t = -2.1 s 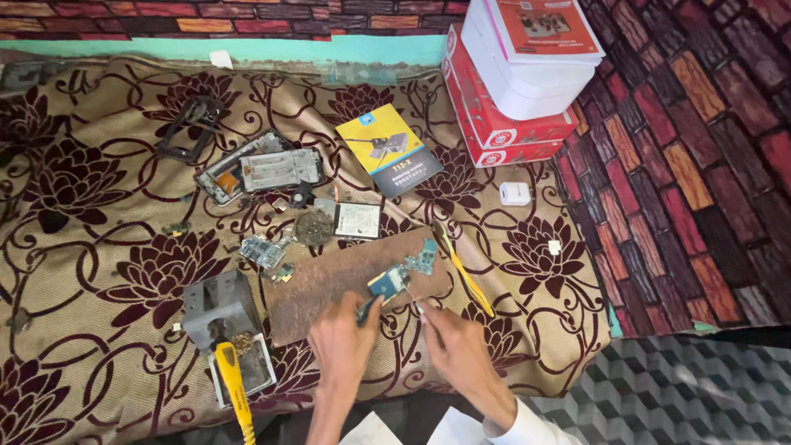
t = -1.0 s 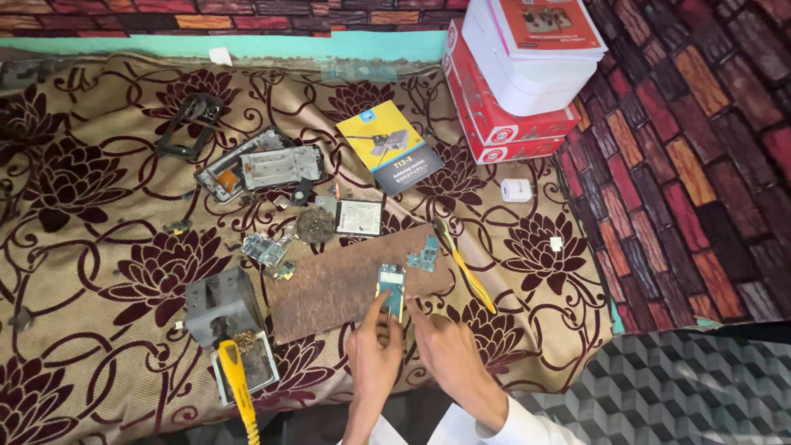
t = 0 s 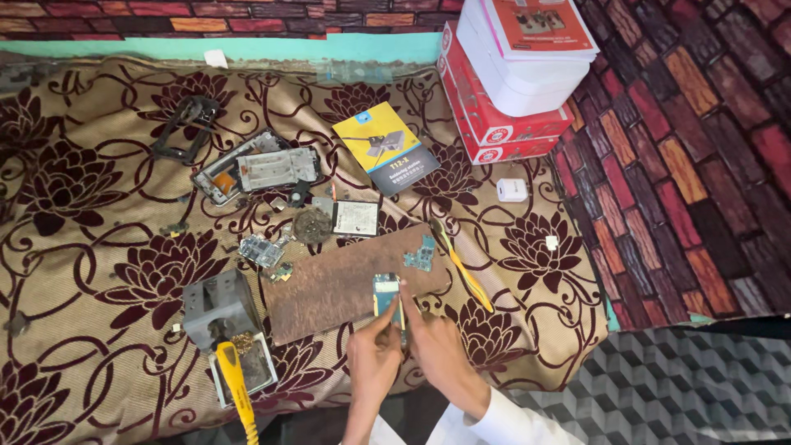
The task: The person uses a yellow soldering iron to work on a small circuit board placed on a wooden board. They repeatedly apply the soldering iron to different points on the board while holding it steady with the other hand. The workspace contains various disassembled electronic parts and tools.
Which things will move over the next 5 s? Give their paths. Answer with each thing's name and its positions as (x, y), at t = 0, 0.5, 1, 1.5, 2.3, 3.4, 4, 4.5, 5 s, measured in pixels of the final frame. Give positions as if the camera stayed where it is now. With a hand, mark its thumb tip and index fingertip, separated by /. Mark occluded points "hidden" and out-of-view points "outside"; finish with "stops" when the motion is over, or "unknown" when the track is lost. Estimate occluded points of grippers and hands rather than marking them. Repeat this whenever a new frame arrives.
blue phone circuit board with white label: (387, 299) (384, 296) (381, 297) (381, 299) (379, 298) (378, 300) (374, 286) (379, 282) (379, 282)
left hand: (394, 329)/(393, 298) (389, 325)/(388, 290) (377, 325)/(359, 277) (372, 326)/(368, 279) (377, 324)/(367, 281) (375, 327)/(368, 284) (362, 341)/(369, 279) (357, 331)/(379, 276) (353, 330)/(364, 281)
right hand: (419, 334)/(410, 283) (428, 329)/(415, 293) (443, 314)/(416, 289) (438, 319)/(411, 291) (430, 312)/(410, 290) (425, 308)/(406, 289) (431, 302)/(420, 287) (440, 290)/(416, 275) (442, 287)/(414, 274)

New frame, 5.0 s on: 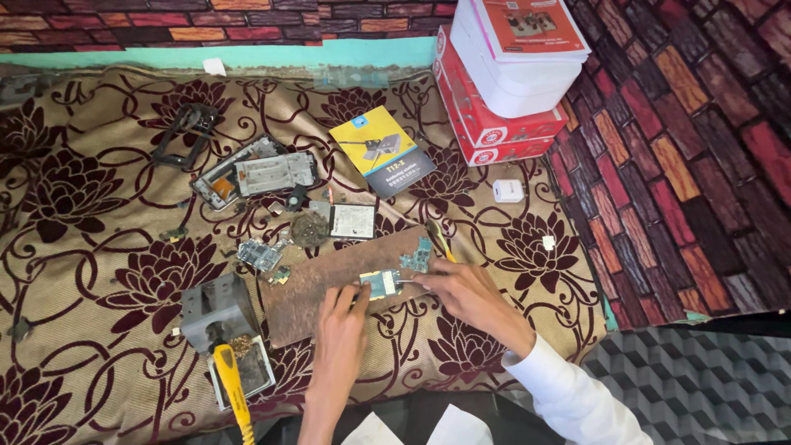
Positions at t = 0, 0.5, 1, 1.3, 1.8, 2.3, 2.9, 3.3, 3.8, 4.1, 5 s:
blue phone circuit board with white label: (378, 284) (379, 285) (376, 288) (376, 289) (374, 288) (375, 287) (375, 287) (378, 292) (371, 298) stops
thin metal pry tool with green handle: (410, 282) (411, 282) (409, 285) (408, 285) (406, 284) (407, 284) (405, 279) (407, 283) (403, 300) stops
left hand: (353, 332)/(363, 284) (349, 322)/(368, 286) (358, 306)/(353, 290) (362, 304)/(356, 291) (360, 304)/(357, 278) (360, 305)/(357, 280) (359, 307)/(363, 284) (380, 311)/(360, 284) (389, 314)/(359, 281) stops
right hand: (441, 289)/(413, 277) (440, 290)/(415, 278) (443, 290)/(415, 282) (442, 291)/(413, 279) (444, 296)/(413, 279) (432, 295)/(411, 282) (439, 293)/(411, 276) (423, 291)/(412, 280) (420, 311)/(412, 301) stops

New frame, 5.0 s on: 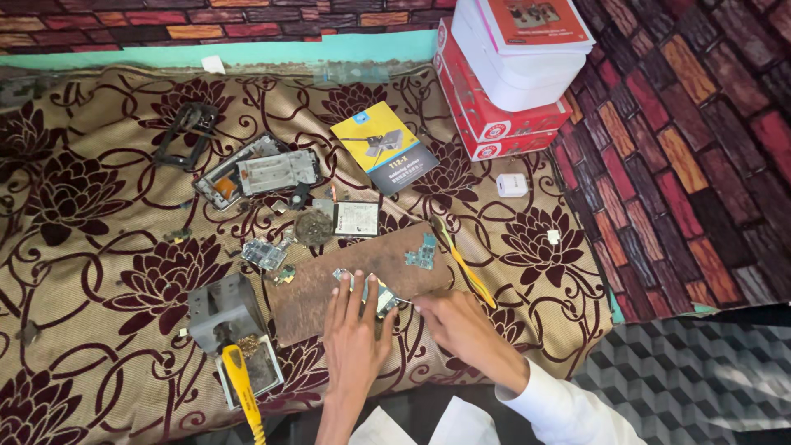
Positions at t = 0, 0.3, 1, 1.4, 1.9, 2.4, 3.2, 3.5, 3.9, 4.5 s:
thin metal pry tool with green handle: (408, 302) (406, 303) (405, 304) (415, 304) (404, 301) (429, 310) (413, 309) (420, 321) (427, 302) (409, 302)
right hand: (425, 311)/(414, 300) (435, 328)/(415, 307) (418, 311)/(408, 297) (427, 337)/(410, 306) (421, 331)/(403, 299) (425, 312)/(423, 302) (418, 324)/(423, 319) (426, 338)/(418, 319) (424, 308)/(426, 313) (419, 306)/(421, 305)

